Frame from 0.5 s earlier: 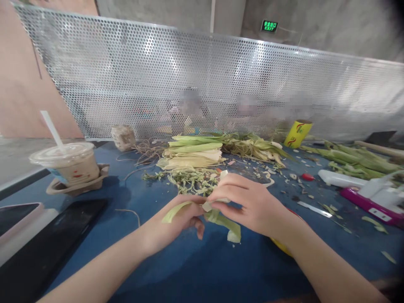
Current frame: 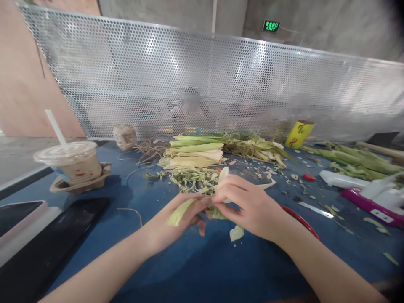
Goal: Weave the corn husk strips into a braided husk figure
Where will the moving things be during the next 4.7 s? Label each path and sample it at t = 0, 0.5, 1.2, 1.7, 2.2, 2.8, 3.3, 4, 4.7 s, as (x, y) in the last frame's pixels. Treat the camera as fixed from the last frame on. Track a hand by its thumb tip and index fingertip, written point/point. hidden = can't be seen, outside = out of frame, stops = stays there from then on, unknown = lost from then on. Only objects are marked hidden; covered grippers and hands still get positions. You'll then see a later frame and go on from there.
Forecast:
pale green woven corn husk strips: (211, 207) (210, 206) (209, 209) (213, 204) (212, 197) (235, 167) (216, 191) (214, 191) (209, 192)
left hand: (210, 202)/(215, 215) (217, 219)/(217, 217) (217, 226)/(209, 224) (215, 217)/(215, 215) (210, 207)/(206, 187) (208, 215)/(202, 188) (209, 190)/(210, 191) (213, 195)/(205, 174) (207, 186)/(206, 177)
right hand: (219, 203)/(219, 210) (218, 208)/(216, 213) (220, 217)/(217, 225) (214, 208)/(210, 194) (207, 217)/(198, 184) (228, 171)/(229, 164) (208, 201)/(211, 191) (213, 183)/(210, 188) (210, 193)/(212, 189)

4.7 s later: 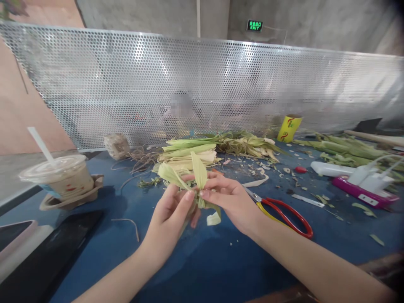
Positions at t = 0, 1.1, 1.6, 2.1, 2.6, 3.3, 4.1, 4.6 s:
pale green woven corn husk strips: (198, 195) (197, 197) (196, 192) (198, 195) (204, 190) (208, 185) (202, 195) (202, 192)
left hand: (195, 190)/(195, 181) (198, 194)/(194, 200) (189, 182)/(201, 190) (193, 187)/(195, 173) (199, 198)/(203, 181) (199, 202)/(196, 176) (203, 206)/(205, 203) (196, 200)/(201, 197)
right hand: (199, 196)/(201, 192) (202, 208)/(205, 204) (207, 199)/(205, 192) (195, 201)/(196, 205) (198, 195)/(199, 195) (210, 175)/(203, 179) (203, 195)/(193, 206) (206, 185)/(198, 180)

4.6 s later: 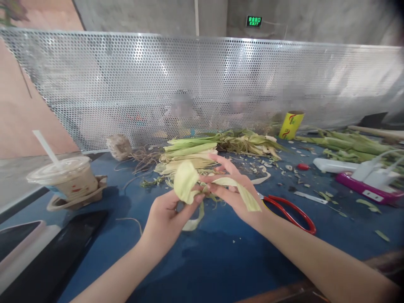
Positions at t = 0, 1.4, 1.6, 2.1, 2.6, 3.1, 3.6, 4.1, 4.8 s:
pale green woven corn husk strips: (203, 190) (199, 203) (202, 202) (197, 189) (196, 191) (200, 192) (206, 189) (206, 192) (196, 194)
left hand: (198, 199)/(203, 195) (199, 209)/(202, 220) (206, 212)/(207, 224) (192, 183)/(198, 194) (190, 182)/(194, 198) (200, 194)/(200, 180) (204, 202)/(191, 179) (207, 201)/(205, 194) (198, 197)/(195, 205)
right hand: (207, 184)/(199, 178) (196, 200)/(201, 201) (198, 198)/(206, 205) (198, 198)/(205, 178) (204, 197)/(212, 210) (195, 200)/(194, 197) (201, 191)/(206, 192) (207, 181)/(192, 175) (205, 184)/(198, 170)

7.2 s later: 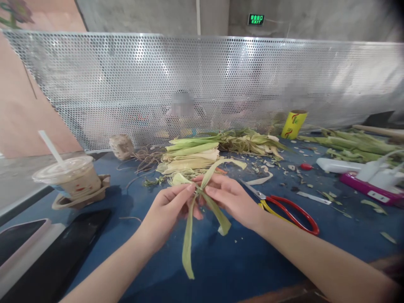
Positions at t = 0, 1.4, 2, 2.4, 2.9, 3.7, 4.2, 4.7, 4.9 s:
pale green woven corn husk strips: (199, 190) (201, 189) (193, 188) (202, 195) (206, 199) (206, 196) (201, 198) (201, 198) (203, 195)
left hand: (198, 186)/(202, 208) (201, 192)/(201, 199) (193, 186)/(185, 205) (193, 184)/(203, 184) (204, 196)/(210, 184) (202, 191)/(207, 179) (208, 206)/(208, 193) (205, 205)/(207, 204) (203, 202)/(205, 201)
right hand: (204, 192)/(195, 185) (202, 196)/(196, 203) (203, 211)/(202, 206) (208, 211)/(203, 210) (204, 209)/(199, 197) (203, 207)/(198, 191) (205, 195)/(201, 202) (209, 191)/(220, 198) (208, 189)/(217, 196)

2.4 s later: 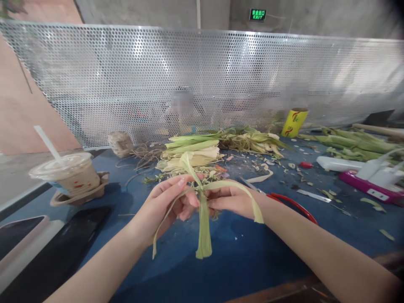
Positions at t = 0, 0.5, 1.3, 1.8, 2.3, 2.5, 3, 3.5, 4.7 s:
pale green woven corn husk strips: (202, 193) (206, 196) (206, 193) (201, 195) (202, 195) (204, 192) (188, 184) (196, 194) (199, 190)
left hand: (193, 181)/(203, 181) (205, 194)/(210, 182) (203, 188)/(207, 176) (208, 203)/(209, 190) (205, 202)/(207, 202) (204, 199)/(206, 198) (191, 181)/(191, 190) (198, 188)/(198, 187) (202, 192)/(202, 193)
right hand: (208, 208)/(203, 208) (204, 206)/(199, 195) (203, 204)/(198, 188) (205, 193)/(201, 199) (209, 188)/(220, 196) (209, 186)/(218, 194) (218, 183)/(218, 173) (204, 200)/(203, 203) (202, 188)/(207, 193)

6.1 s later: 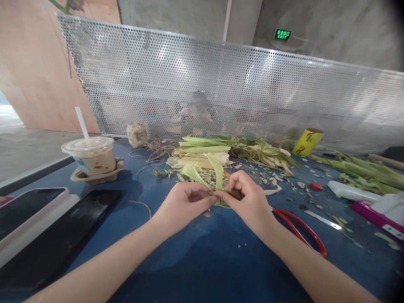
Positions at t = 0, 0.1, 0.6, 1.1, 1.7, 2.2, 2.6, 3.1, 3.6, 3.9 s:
left hand: (218, 200)/(219, 202) (220, 202)/(218, 204) (210, 197)/(207, 203) (218, 208)/(217, 213) (218, 201)/(210, 222) (219, 204)/(217, 222) (214, 194)/(211, 212) (215, 209)/(217, 208) (222, 212)/(220, 212) (216, 201)/(218, 199)
right hand: (218, 193)/(232, 192) (217, 194)/(232, 195) (226, 200)/(215, 199) (221, 200)/(212, 195) (227, 186)/(215, 176) (234, 187)/(223, 179) (223, 200)/(221, 202) (226, 199)/(222, 204) (224, 205)/(221, 211) (223, 197)/(229, 165)

